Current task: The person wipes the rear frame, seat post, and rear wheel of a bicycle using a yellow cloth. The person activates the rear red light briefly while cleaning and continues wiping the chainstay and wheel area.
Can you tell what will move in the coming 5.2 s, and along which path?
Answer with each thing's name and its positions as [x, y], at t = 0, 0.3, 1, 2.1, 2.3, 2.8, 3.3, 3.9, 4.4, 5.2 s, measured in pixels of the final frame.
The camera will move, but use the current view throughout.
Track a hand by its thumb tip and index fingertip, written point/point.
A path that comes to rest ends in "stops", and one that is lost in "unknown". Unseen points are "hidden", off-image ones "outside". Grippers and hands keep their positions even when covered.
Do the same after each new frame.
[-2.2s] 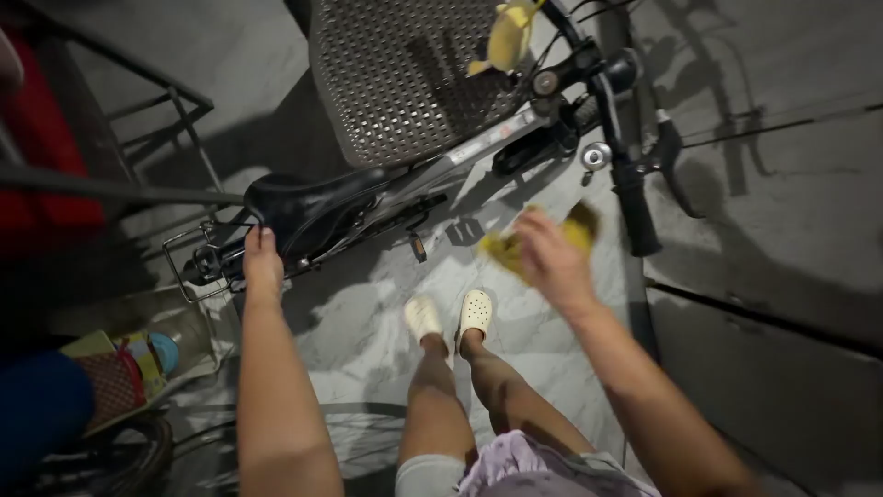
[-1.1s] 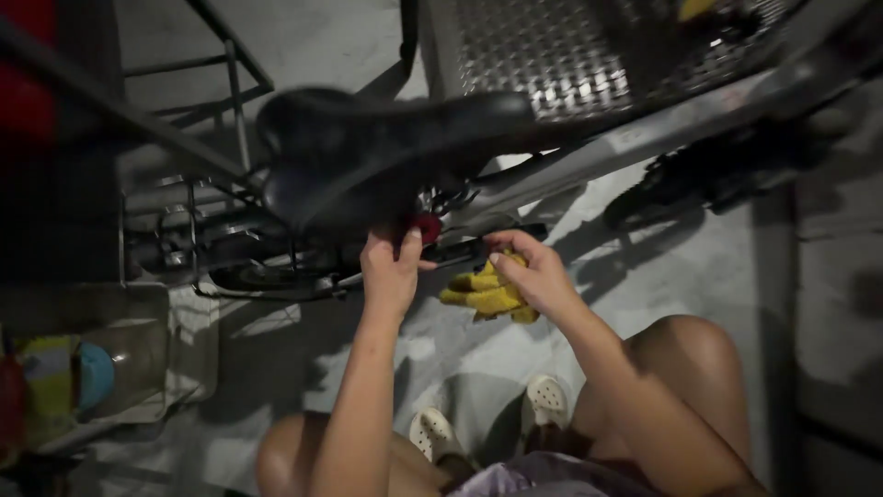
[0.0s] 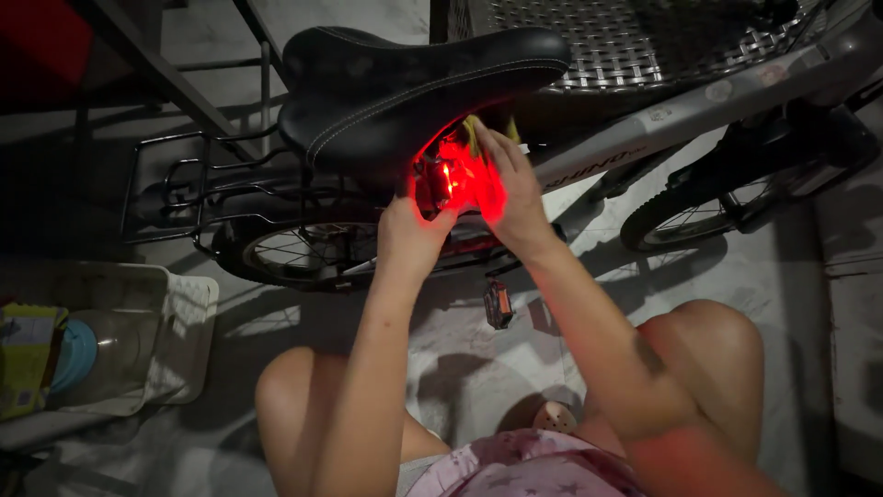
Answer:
yellow cloth: [486, 145] [522, 177] [469, 203] [378, 273] [463, 244] [455, 250] [429, 250] [526, 258] [495, 228] [559, 208]
round red bicycle light: [441, 181] [409, 199] [356, 188] [356, 198] [364, 194] [402, 202] [409, 202] [408, 201] [427, 197] [427, 197]
left hand: [453, 205]/[424, 167] [392, 212]/[386, 176] [338, 203]/[327, 179] [331, 216]/[318, 192] [346, 219]/[331, 186] [387, 224]/[382, 193] [391, 221]/[387, 194] [402, 218]/[383, 190] [444, 245]/[428, 224] [441, 239]/[432, 224]
right hand: [467, 176]/[478, 128] [525, 185]/[524, 154] [475, 214]/[469, 201] [394, 290]/[381, 285] [466, 263]/[447, 251] [433, 281]/[410, 261] [430, 277]/[406, 255] [554, 233]/[548, 216] [490, 245]/[484, 230] [574, 238]/[567, 217]

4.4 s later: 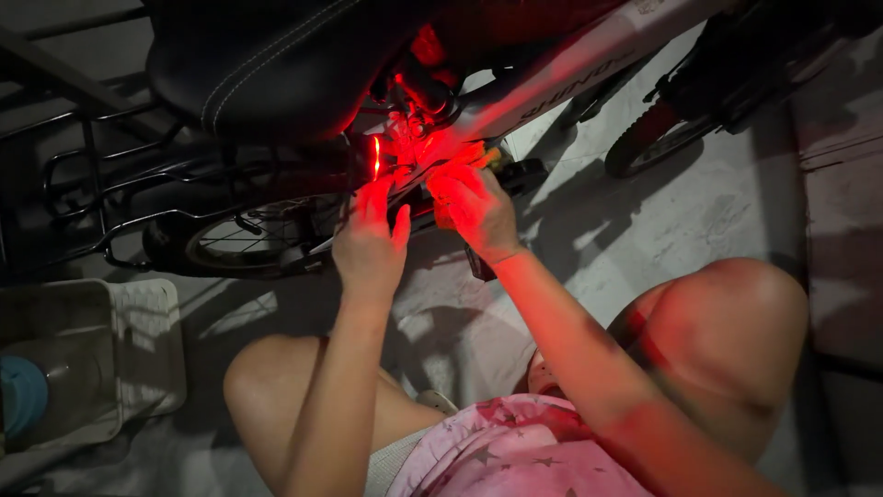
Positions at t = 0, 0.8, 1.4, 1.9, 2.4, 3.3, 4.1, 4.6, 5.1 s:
yellow cloth: [458, 182] [527, 148] [548, 205] [579, 222] [563, 178] [755, 52] [786, 30] [809, 40] [843, 34]
left hand: [404, 210]/[381, 189] [401, 203]/[387, 187] [400, 211]/[385, 188] [547, 227]/[530, 230] [569, 134]/[572, 91] [554, 142]/[571, 75] [552, 132]/[556, 76] [564, 134]/[577, 71] [574, 140]/[594, 70]
right hand: [455, 202]/[446, 186] [547, 179]/[536, 156] [567, 188]/[563, 179] [640, 187]/[649, 164] [597, 168]/[580, 159] [805, 26]/[837, 4] outside outside outside

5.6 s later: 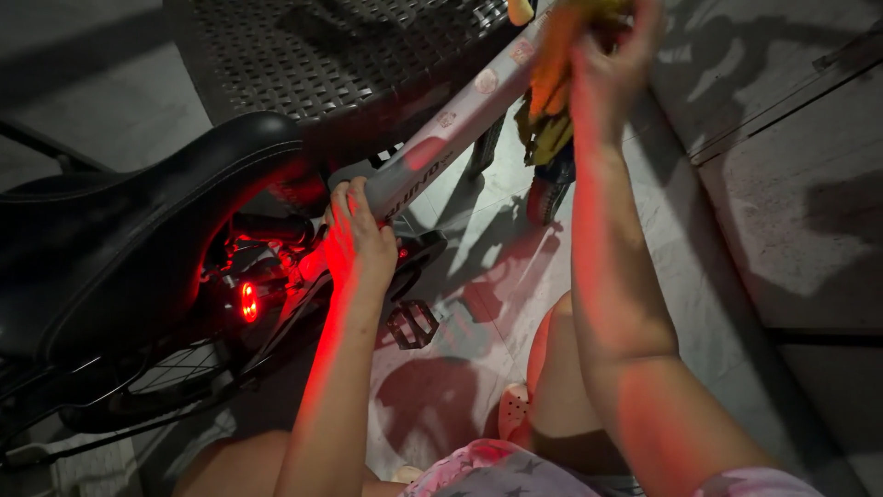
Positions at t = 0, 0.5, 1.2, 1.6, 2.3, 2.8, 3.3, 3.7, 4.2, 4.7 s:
yellow cloth: [557, 72] [575, 66] [528, 103] [489, 128] [470, 157] [471, 172] [441, 194] [439, 193] [444, 181] [436, 194]
right hand: [588, 34]/[614, 7] [546, 84]/[543, 46] [459, 125]/[475, 98] [450, 155]/[441, 128] [462, 136]/[461, 131] [487, 152]/[477, 131] [428, 173]/[423, 187] [429, 164]/[426, 159] [444, 160]/[438, 157] [449, 170]/[440, 150]

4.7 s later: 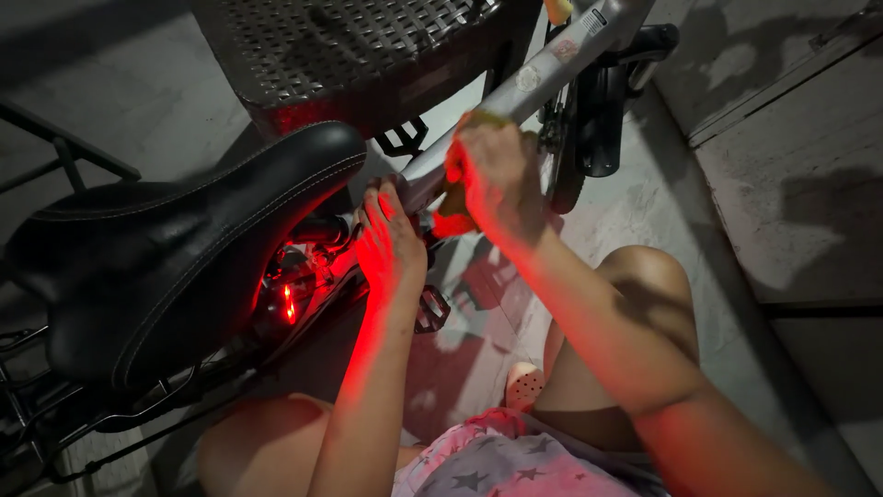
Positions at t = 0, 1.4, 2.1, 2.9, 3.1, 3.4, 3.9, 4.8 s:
yellow cloth: [464, 177] [609, 104] [586, 115] [595, 111] [588, 111] [589, 108] [588, 115] [581, 113]
silver bicycle with black saddle: [386, 221] [401, 207] [384, 222] [366, 215] [365, 212] [366, 215] [353, 227] [351, 229]
black bicycle pedal: [432, 309] [432, 309] [432, 309] [432, 309] [432, 309] [432, 309] [432, 309] [472, 280]
left hand: [399, 223]/[388, 173] [426, 205]/[393, 175] [423, 204]/[386, 170] [303, 179]/[290, 176] [295, 182]/[307, 211] [291, 177]/[295, 197] [271, 187]/[282, 212] [475, 273]/[454, 266]
right hand: [478, 152]/[469, 131] [600, 91]/[618, 25] [594, 81]/[625, 52] [609, 79]/[622, 26] [610, 75]/[623, 26] [605, 76]/[616, 25] [594, 83]/[606, 30] [584, 82]/[603, 35]

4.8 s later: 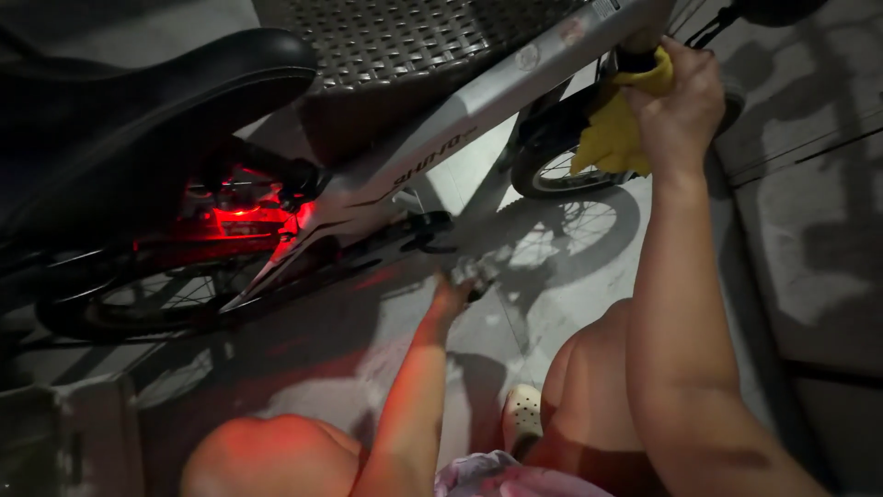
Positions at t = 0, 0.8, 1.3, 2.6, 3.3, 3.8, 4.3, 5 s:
yellow cloth: [621, 124] [615, 125] [614, 119] [385, 243] [448, 219] [428, 197] [411, 199] [431, 275]
black bicycle pedal: [466, 280] [434, 293] [394, 293] [397, 286] [396, 288] [396, 290] [397, 291] [391, 302]
left hand: [471, 274]/[451, 263] [450, 282]/[422, 272] [397, 293]/[368, 282] [402, 282]/[372, 276] [401, 290]/[372, 284] [400, 290]/[370, 282] [400, 291]/[370, 281] [381, 276]/[366, 259]
right hand: [630, 93]/[662, 45] [627, 91]/[657, 47] [632, 101]/[658, 51] [404, 248]/[381, 244] [461, 207]/[456, 191] [431, 213]/[431, 196] [414, 210]/[411, 203] [416, 234]/[416, 231]

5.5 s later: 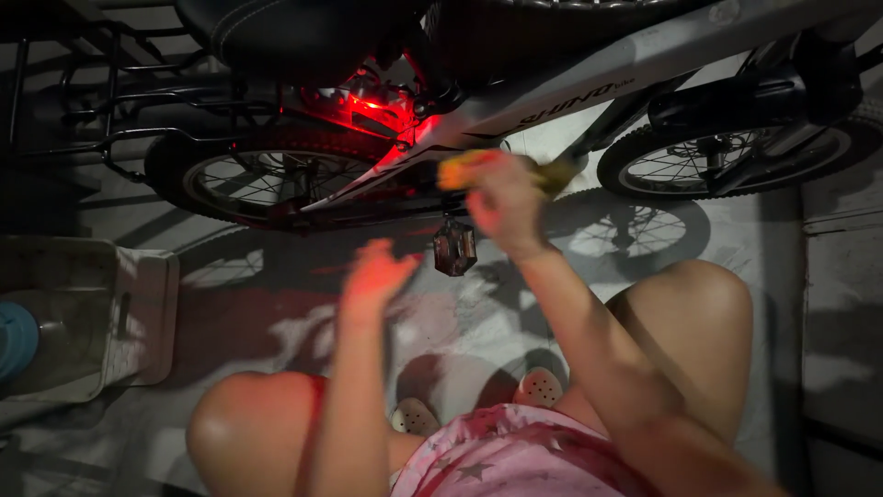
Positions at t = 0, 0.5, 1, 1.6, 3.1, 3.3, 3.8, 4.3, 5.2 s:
yellow cloth: [497, 173] [518, 166] [505, 185] [440, 296] [253, 240] [266, 234] [310, 262] [430, 228] [255, 208]
left hand: [425, 261]/[388, 245] [476, 255]/[427, 234] [483, 261]/[427, 238] [414, 276]/[416, 275] [295, 239]/[265, 218] [305, 238]/[282, 213] [338, 245]/[322, 242] [427, 233]/[423, 230] [236, 234]/[247, 221]
right hand: [481, 193]/[481, 175] [525, 177]/[523, 169] [535, 173]/[534, 163] [494, 278]/[500, 278] [421, 217]/[401, 198] [422, 216]/[404, 200] [420, 212]/[402, 198] stops

